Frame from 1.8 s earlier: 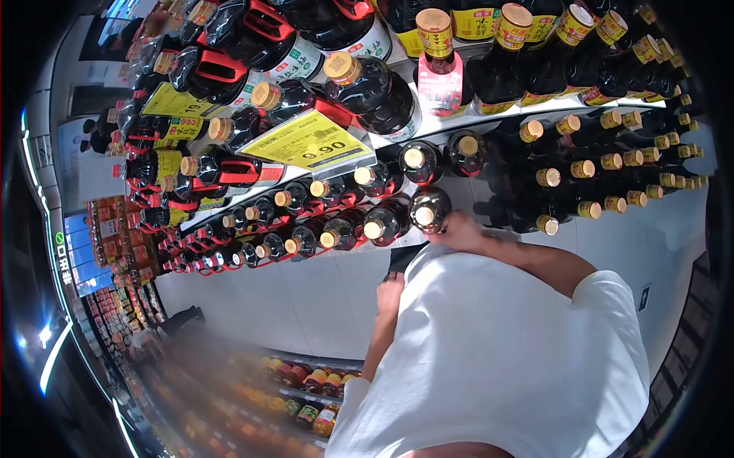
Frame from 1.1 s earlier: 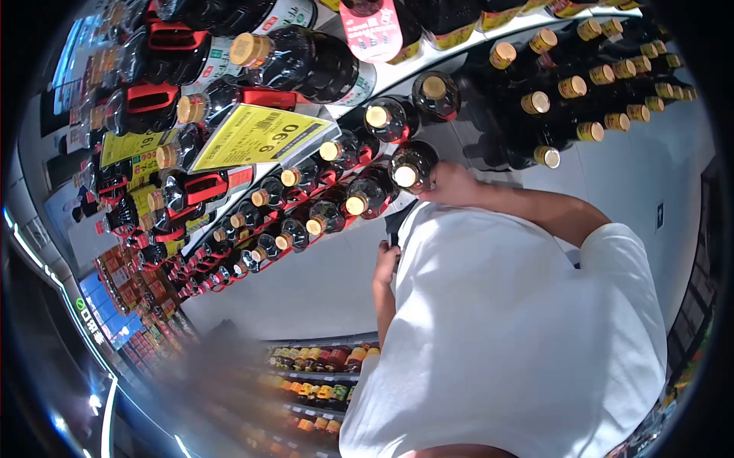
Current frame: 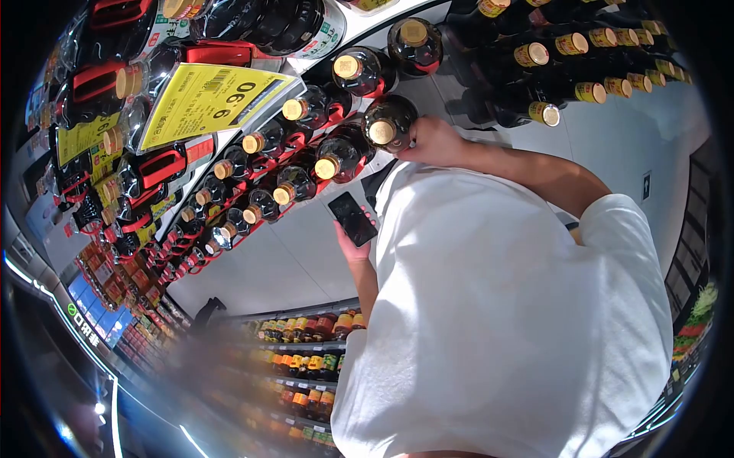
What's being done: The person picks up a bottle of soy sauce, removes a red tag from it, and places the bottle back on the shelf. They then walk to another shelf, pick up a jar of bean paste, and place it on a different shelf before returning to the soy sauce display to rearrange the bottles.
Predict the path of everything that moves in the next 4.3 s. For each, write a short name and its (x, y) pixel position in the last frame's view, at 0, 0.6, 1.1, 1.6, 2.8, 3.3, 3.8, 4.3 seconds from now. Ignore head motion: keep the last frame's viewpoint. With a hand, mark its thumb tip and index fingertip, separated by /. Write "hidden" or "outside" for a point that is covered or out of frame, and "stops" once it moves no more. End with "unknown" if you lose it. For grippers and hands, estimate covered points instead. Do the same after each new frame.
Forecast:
black smartphone: (352, 219) (368, 234) hidden hidden hidden hidden hidden hidden
left hand: (333, 221)/(355, 206) (355, 229)/(368, 227) (379, 200)/(377, 203) (398, 217)/(398, 218) (355, 159)/(360, 160) (369, 157)/(369, 155) (363, 153)/(354, 146) (363, 154)/(359, 152)
right hand: (401, 156)/(406, 148) (402, 154)/(404, 146) (398, 157)/(400, 148) (394, 158)/(395, 150) (382, 161)/(386, 164) (386, 167)/(393, 166) (382, 157)/(387, 158) (384, 155)/(387, 155)

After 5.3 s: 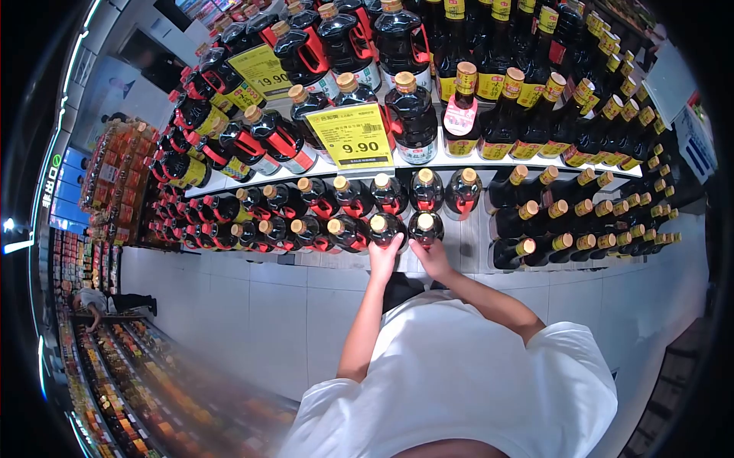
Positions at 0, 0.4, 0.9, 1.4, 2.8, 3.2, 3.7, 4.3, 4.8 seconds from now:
dark soy sauce bottle with red handle and gold cap: (425, 228) (426, 228) (426, 229) (426, 228) (384, 293) (350, 331) (330, 357) (320, 371) (319, 369)
left hand: (400, 234)/(398, 234) (400, 235)/(398, 232) (401, 235)/(398, 232) (400, 234)/(398, 232) (353, 290)/(404, 296) (322, 326)/(366, 319) (309, 351)/(343, 345) (304, 367)/(326, 363) (297, 363)/(327, 360)
right hand: (412, 243)/(413, 248) (412, 242)/(412, 243) (412, 243)/(411, 244) (411, 242)/(411, 244) (391, 273)/(414, 280) (349, 306)/(369, 313) (334, 334)/(351, 338) (317, 351)/(321, 359) (325, 348)/(321, 351)

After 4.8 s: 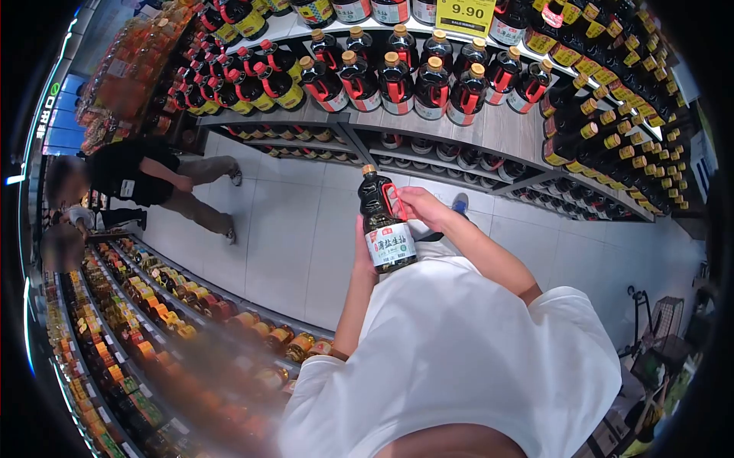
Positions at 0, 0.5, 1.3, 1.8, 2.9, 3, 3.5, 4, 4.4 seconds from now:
dark soy sauce bottle with red handle and gold cap: (384, 223) (387, 221) (385, 229) (386, 230) (393, 215) (395, 213) (423, 185) (487, 128) (509, 104)
left hand: (356, 214)/(396, 211) (367, 210)/(390, 209) (368, 214)/(389, 215) (369, 217)/(391, 217) (368, 212)/(399, 213) (371, 209)/(400, 212) (411, 181)/(419, 180) (486, 138)/(475, 118) (511, 123)/(497, 98)
right hand: (398, 194)/(391, 199) (387, 203)/(384, 202) (378, 194)/(371, 209) (381, 194)/(372, 210) (383, 185)/(399, 180) (384, 186)/(404, 174) (419, 156)/(432, 145) (487, 107)/(493, 97) (507, 99)/(514, 80)

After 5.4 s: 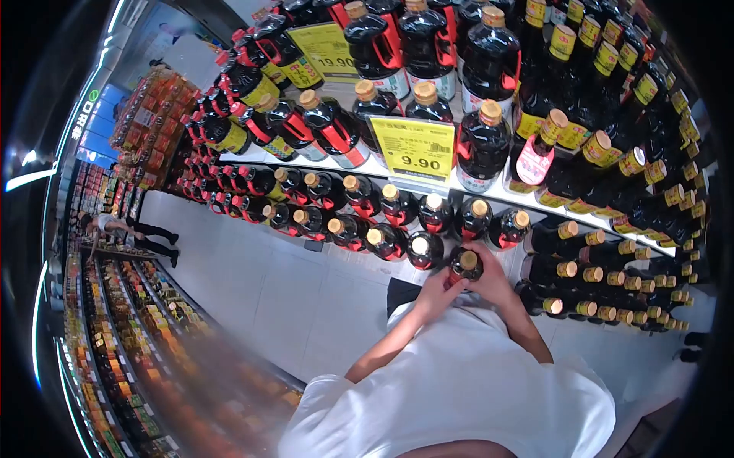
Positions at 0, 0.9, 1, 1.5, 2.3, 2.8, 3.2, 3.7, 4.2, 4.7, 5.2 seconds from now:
left hand: (466, 282)/(458, 280) (460, 285)/(459, 285) (461, 280)/(461, 279) (461, 276)/(461, 276) (419, 263)/(412, 267) (419, 253)/(417, 257) (419, 255)/(416, 261) (407, 283)/(401, 276) (332, 390)/(338, 392) (353, 406)/(359, 405) (388, 409)/(396, 406)
right hand: (461, 281)/(468, 248) (466, 276)/(474, 245) (466, 273)/(474, 242) (468, 270)/(476, 238) (464, 270)/(475, 238) (460, 271)/(473, 238) (456, 272)/(468, 238) (461, 287)/(471, 271) (408, 308)/(409, 298) (344, 328)/(347, 326) (297, 313)/(298, 311)

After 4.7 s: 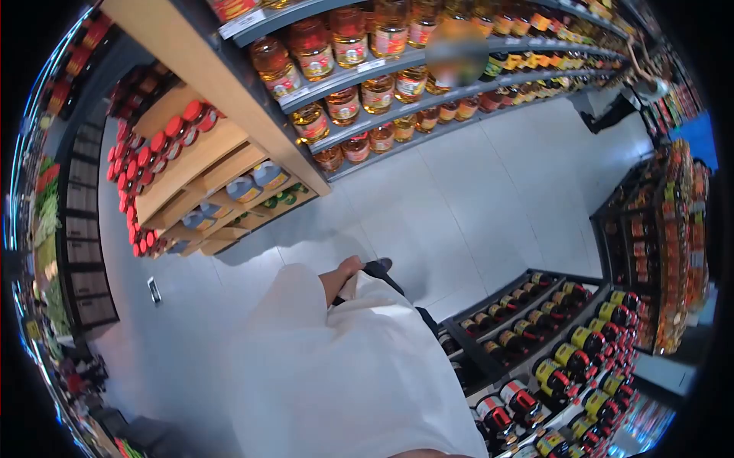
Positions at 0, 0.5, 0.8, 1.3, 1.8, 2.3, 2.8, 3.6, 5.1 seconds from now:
red-lidded jar of bean paste: hidden (217, 103) (217, 103) (217, 103) (217, 103) (219, 99) (227, 101) (195, 158) (195, 155)
left hand: (362, 265)/(357, 263) (334, 308)/(331, 311) (323, 333)/(322, 339) (272, 333)/(278, 337) (199, 265)/(205, 275) (174, 165)/(174, 174) (174, 162)/(174, 172) (169, 155)/(179, 154) (176, 161)/(177, 150)
right hand: (436, 349)/(434, 350) (483, 290)/(482, 291) (448, 264)/(448, 263) (332, 271)/(335, 264) (205, 178)/(205, 162) (190, 101)/(194, 93) (196, 111)/(198, 96) (179, 168)/(185, 136) (184, 162)/(186, 136)

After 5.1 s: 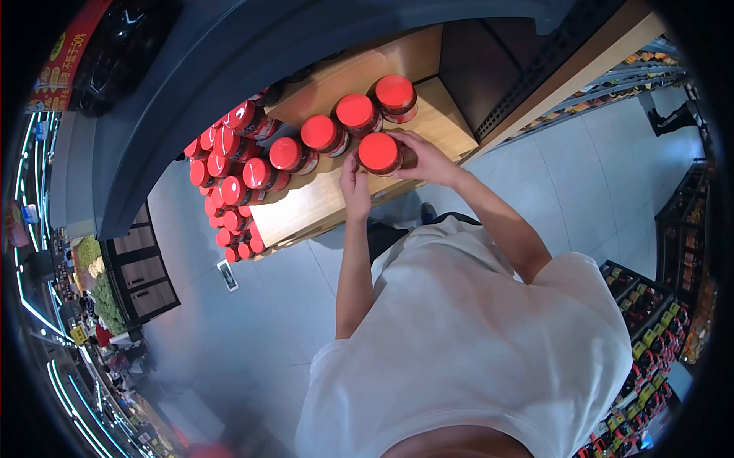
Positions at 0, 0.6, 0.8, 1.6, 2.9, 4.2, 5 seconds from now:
left hand: (363, 167)/(362, 150) (372, 176)/(366, 146) (364, 175)/(356, 148) (368, 174)/(362, 147) (363, 173)/(358, 152) (368, 170)/(362, 160) (380, 174)/(362, 152)
right hand: (396, 177)/(389, 133) (399, 170)/(389, 130) (403, 167)/(394, 127) (400, 165)/(394, 125) (403, 158)/(395, 128) (401, 152)/(401, 143) (401, 164)/(394, 130)

